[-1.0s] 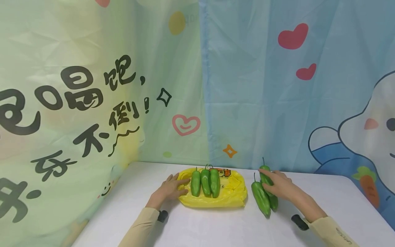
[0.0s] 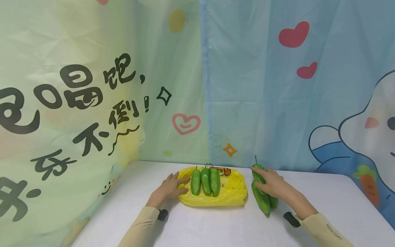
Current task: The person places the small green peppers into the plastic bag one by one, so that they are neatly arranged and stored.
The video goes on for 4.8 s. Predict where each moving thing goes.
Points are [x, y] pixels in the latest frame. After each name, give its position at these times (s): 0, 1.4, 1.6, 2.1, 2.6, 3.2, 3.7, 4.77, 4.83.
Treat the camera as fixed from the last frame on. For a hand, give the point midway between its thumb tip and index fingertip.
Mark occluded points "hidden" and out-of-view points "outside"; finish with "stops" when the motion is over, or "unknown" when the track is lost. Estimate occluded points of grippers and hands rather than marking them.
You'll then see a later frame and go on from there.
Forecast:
small green pepper: [259, 175] [246, 173] [243, 173] [237, 174] [231, 175] [224, 175] [224, 177] stops
right hand: [256, 175] [243, 173] [241, 173] [235, 173] [229, 172] [223, 173] stops

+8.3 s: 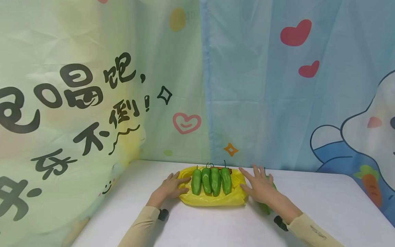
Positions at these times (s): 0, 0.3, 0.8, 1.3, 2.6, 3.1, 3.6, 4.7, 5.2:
right hand: [244, 175] [248, 176] [256, 179] [262, 182] [270, 184] [271, 184] [272, 183] [270, 178] [268, 176]

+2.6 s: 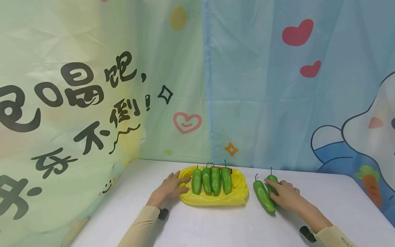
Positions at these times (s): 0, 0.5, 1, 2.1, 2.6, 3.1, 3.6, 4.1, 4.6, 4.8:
small green pepper: [273, 188] [273, 187] [273, 187] [272, 183] [271, 180] [266, 179] [262, 178] [254, 176] [247, 174] [244, 175]
right hand: [271, 184] [272, 184] [272, 183] [270, 178] [269, 176] [265, 175] [260, 175] [252, 173] [245, 172] [242, 172]

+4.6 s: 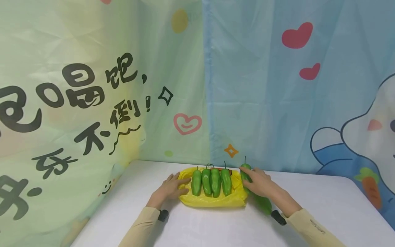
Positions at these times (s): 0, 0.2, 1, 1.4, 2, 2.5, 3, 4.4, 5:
small green pepper: [246, 176] [244, 176] [237, 175] [233, 175] [226, 175] [221, 174] [216, 176] [211, 176] [211, 176]
right hand: [245, 173] [242, 173] [235, 172] [231, 171] [226, 171] [220, 171] [216, 172] [211, 171] [211, 171]

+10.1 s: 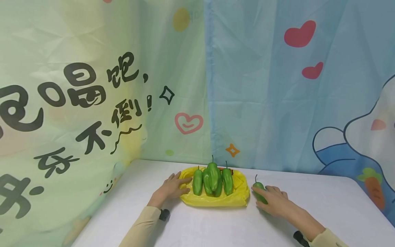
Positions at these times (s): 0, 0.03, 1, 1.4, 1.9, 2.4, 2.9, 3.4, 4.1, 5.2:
small green pepper: [262, 196] [262, 196] [260, 192] [260, 187] [259, 185] [259, 181] [254, 179] [248, 178] [241, 177] [231, 175]
right hand: [257, 193] [257, 193] [257, 192] [257, 188] [255, 185] [255, 182] [251, 180] [245, 178] [239, 177] [229, 173]

